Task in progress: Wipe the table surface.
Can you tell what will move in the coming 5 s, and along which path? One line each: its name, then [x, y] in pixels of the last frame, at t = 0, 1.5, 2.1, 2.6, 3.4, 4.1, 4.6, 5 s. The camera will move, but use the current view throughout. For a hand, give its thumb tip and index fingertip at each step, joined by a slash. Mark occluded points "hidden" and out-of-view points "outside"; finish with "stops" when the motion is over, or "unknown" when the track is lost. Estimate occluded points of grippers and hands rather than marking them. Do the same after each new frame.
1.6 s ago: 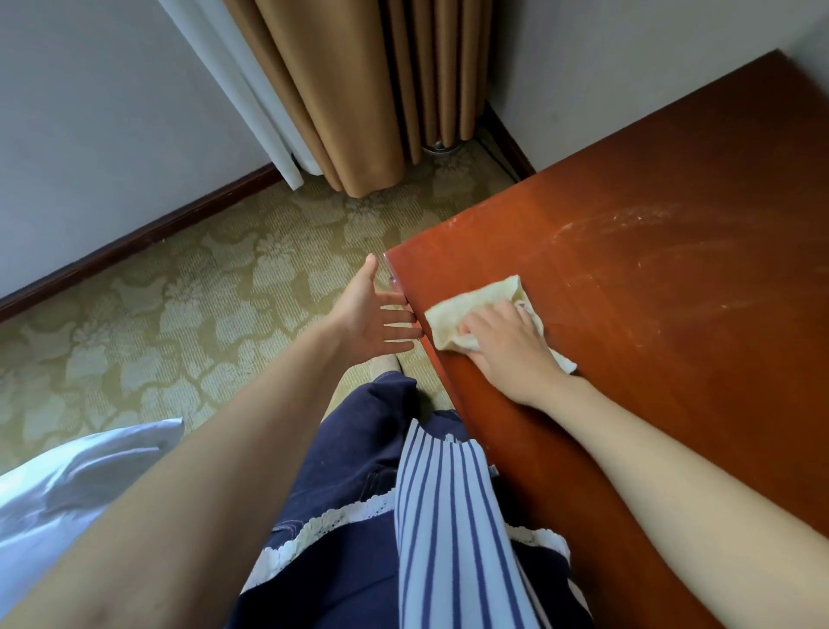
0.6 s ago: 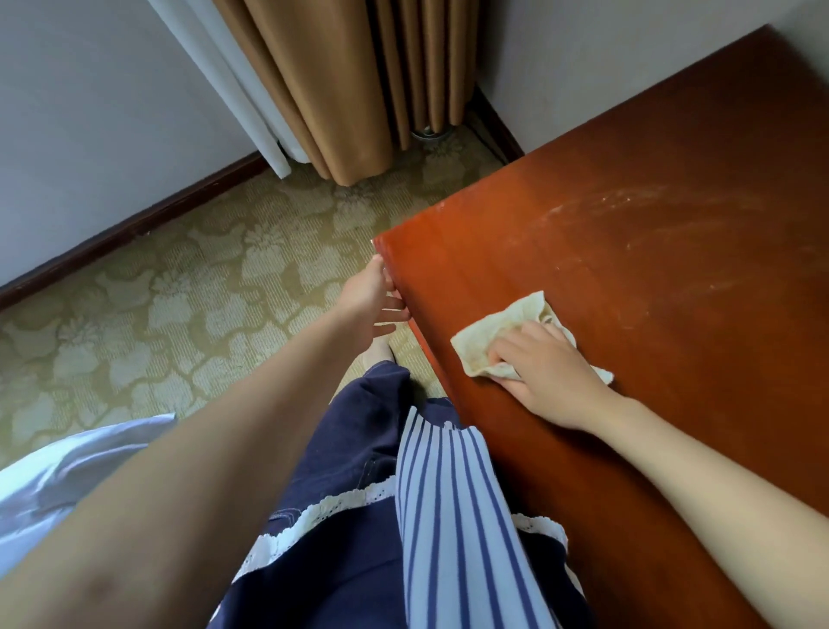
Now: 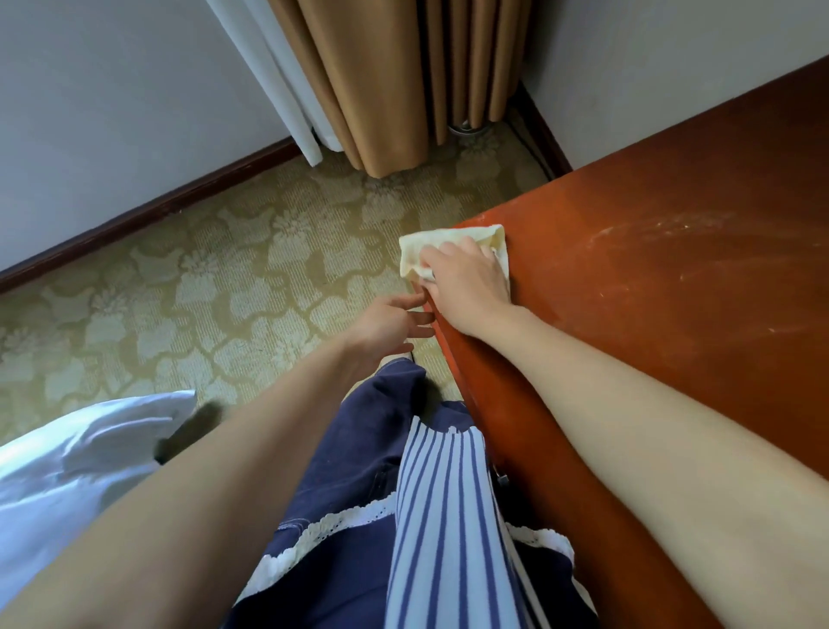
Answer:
pale yellow cleaning cloth: [456, 254] [554, 287] [542, 250] [617, 364] [604, 194] [576, 258] [665, 371] [616, 386]
left hand: [417, 327]/[438, 303] [457, 297]/[470, 241] [443, 288]/[469, 238] [483, 295]/[508, 238] [520, 297]/[517, 247] [507, 294]/[506, 253] [590, 300]/[598, 240] [595, 287]/[634, 197]
right hand: [421, 269]/[422, 263] [529, 303]/[508, 258] [531, 275]/[500, 231] [605, 394]/[574, 336] [578, 214]/[560, 159] [563, 283]/[537, 231] [630, 380]/[637, 320] [571, 365]/[620, 331]

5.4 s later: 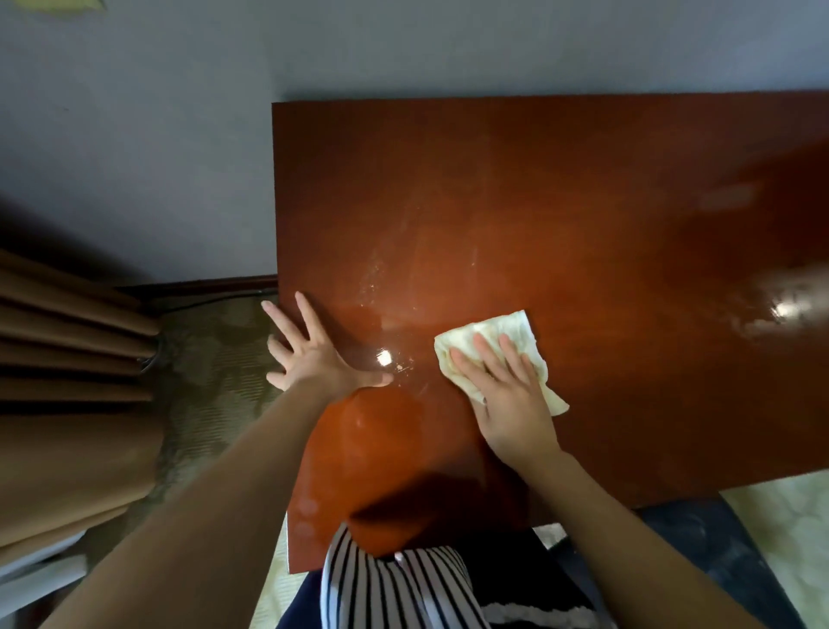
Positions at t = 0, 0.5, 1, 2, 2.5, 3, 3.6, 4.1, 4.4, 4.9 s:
pale yellow cleaning cloth: [495, 355] [481, 271] [447, 364] [363, 324] [343, 303] [314, 245] [348, 389] [383, 262] [433, 206] [423, 240]
left hand: [394, 378]/[298, 290] [394, 380]/[308, 280] [381, 379]/[301, 278] [336, 357]/[291, 352] [304, 357]/[287, 348] [271, 369]/[291, 349] [227, 390]/[262, 374] [314, 291]/[296, 268] [319, 245]/[264, 224] [314, 239]/[270, 223]
right hand: [475, 391]/[453, 355] [448, 291]/[440, 252] [426, 407]/[405, 373] [338, 367]/[323, 341] [316, 327]/[298, 302] [281, 272]/[268, 248] [331, 448]/[316, 429] [372, 290]/[352, 264] [409, 220]/[402, 192] [399, 277]/[385, 247]

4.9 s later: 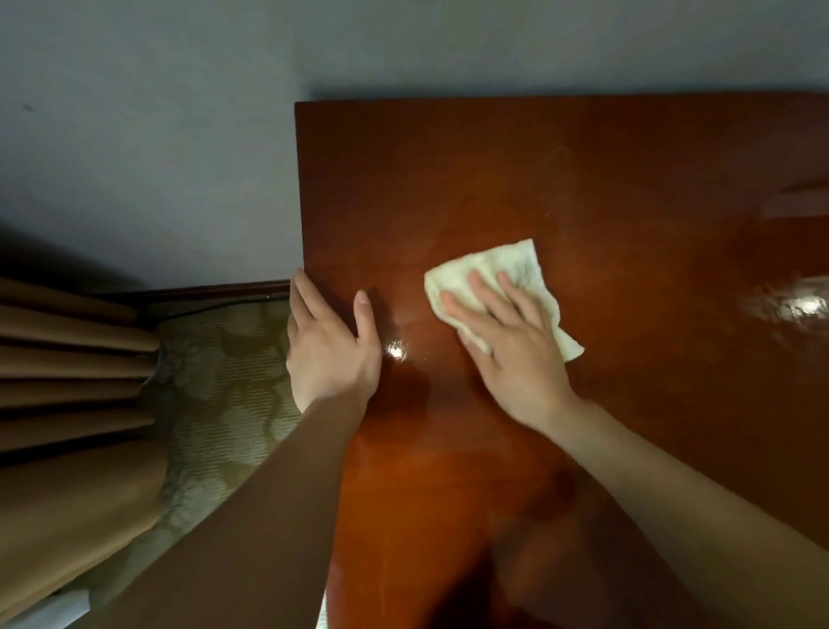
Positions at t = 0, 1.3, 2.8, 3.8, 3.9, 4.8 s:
pale yellow cleaning cloth: [495, 293] [405, 247] [395, 224] [462, 123] [461, 128] [536, 292]
left hand: [355, 292]/[298, 266] [342, 286]/[296, 263] [332, 283]/[294, 262] [334, 284]/[293, 261] [334, 286]/[293, 262] [422, 275]/[381, 235]
right hand: [462, 340]/[444, 299] [375, 291]/[352, 263] [375, 270]/[346, 225] [424, 137]/[419, 96] [430, 149]/[418, 104] [517, 316]/[497, 269]

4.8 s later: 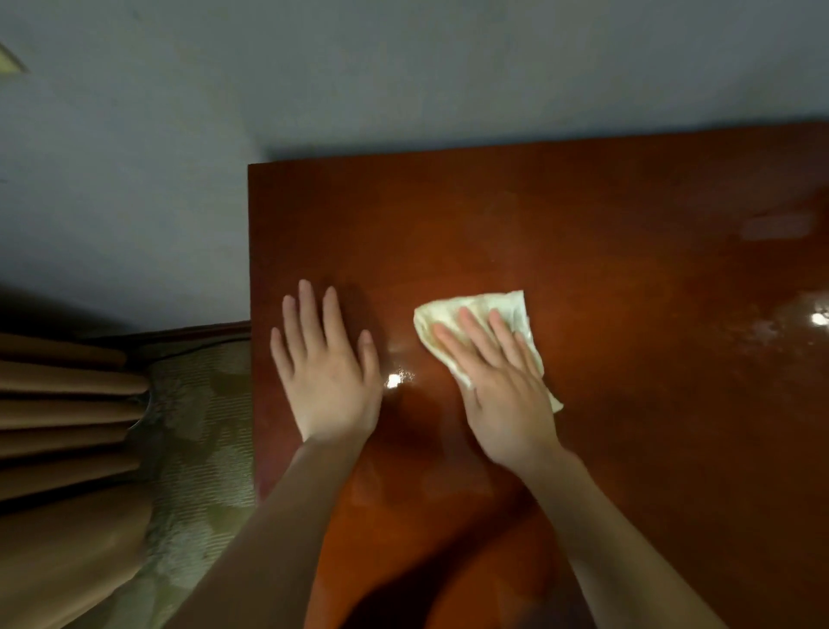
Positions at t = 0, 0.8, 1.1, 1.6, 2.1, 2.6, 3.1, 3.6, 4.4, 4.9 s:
pale yellow cleaning cloth: [482, 337] [510, 224] [499, 338] [525, 216] [523, 187] [471, 347] [451, 199] [433, 199] [359, 409] [297, 275]
left hand: [364, 326]/[327, 287] [412, 292]/[375, 254] [411, 293]/[375, 254] [410, 294]/[375, 255] [411, 290]/[377, 253] [372, 323]/[351, 280] [341, 346]/[284, 318] [351, 348]/[288, 313] [242, 444]/[263, 432] [240, 441]/[269, 431]
right hand: [464, 362]/[444, 316] [480, 258]/[468, 215] [476, 372]/[455, 322] [497, 226]/[490, 188] [489, 206]/[483, 168] [444, 388]/[421, 343] [424, 219]/[407, 185] [403, 230]/[384, 199] [338, 444]/[294, 418] [266, 303]/[236, 275]

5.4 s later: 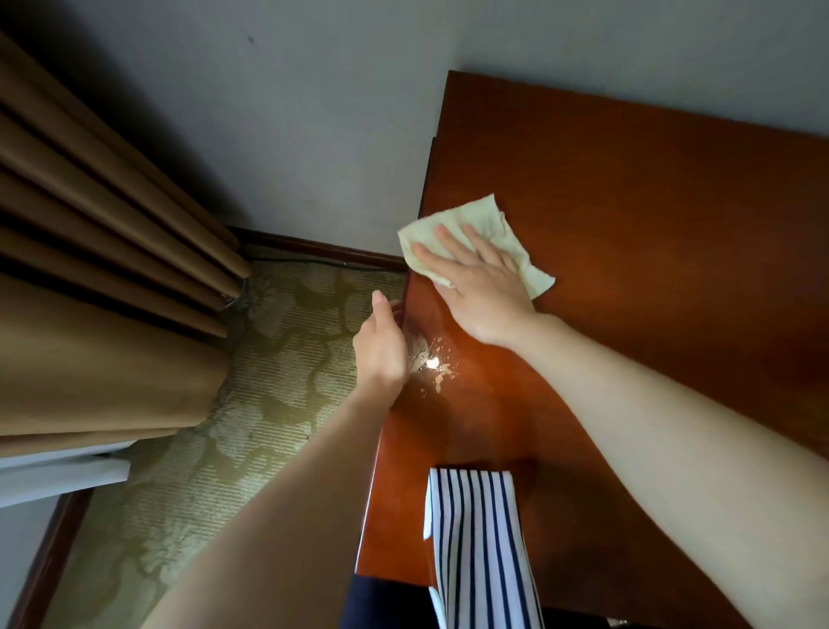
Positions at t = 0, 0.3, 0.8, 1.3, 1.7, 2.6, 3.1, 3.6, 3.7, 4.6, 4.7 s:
pale yellow cleaning cloth: [469, 245] [454, 360] [437, 537] [506, 546] [693, 564] outside outside outside outside [385, 601] [417, 600]
left hand: [379, 297]/[406, 305] [354, 388]/[394, 395] [337, 442]/[356, 420] [515, 460]/[510, 419] [668, 468]/[657, 443] outside/[827, 480] [700, 589]/[713, 532] [555, 597]/[592, 547] [521, 585]/[564, 539] [472, 574]/[520, 533] [470, 582]/[520, 539]
right hand: [436, 278]/[414, 243] [419, 394]/[396, 349] [394, 587]/[363, 534] [467, 603]/[433, 533] [652, 600]/[631, 529] outside outside/[780, 595] [629, 628]/[653, 588] outside/[639, 590] [376, 611]/[421, 559] [415, 606]/[449, 561]

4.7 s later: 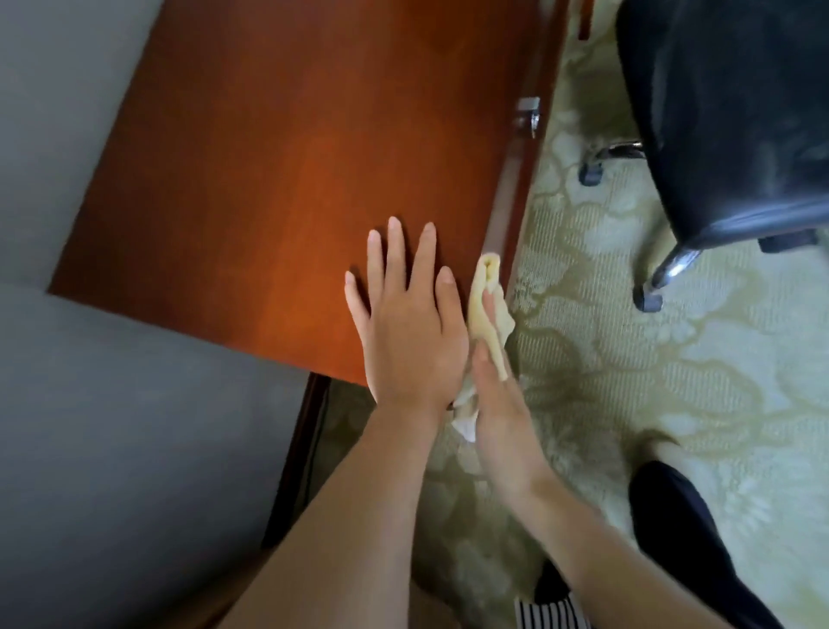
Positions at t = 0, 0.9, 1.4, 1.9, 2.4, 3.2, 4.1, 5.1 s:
pale yellow cleaning cloth: [486, 335] [476, 417] [517, 236] [499, 375] [514, 288] [510, 309] [540, 77] [555, 63]
left hand: [440, 269]/[424, 221] [448, 275]/[449, 221] [450, 276]/[452, 223] [449, 275]/[451, 222] [444, 271]/[451, 222] [444, 261]/[447, 217] [503, 4]/outside outside
right hand: [467, 333]/[464, 301] [454, 423]/[471, 370] [510, 247]/[526, 218] [491, 370]/[501, 346] [518, 277]/[522, 259] [497, 302]/[510, 247] [534, 47]/[526, 7] [547, 71]/[544, 34]

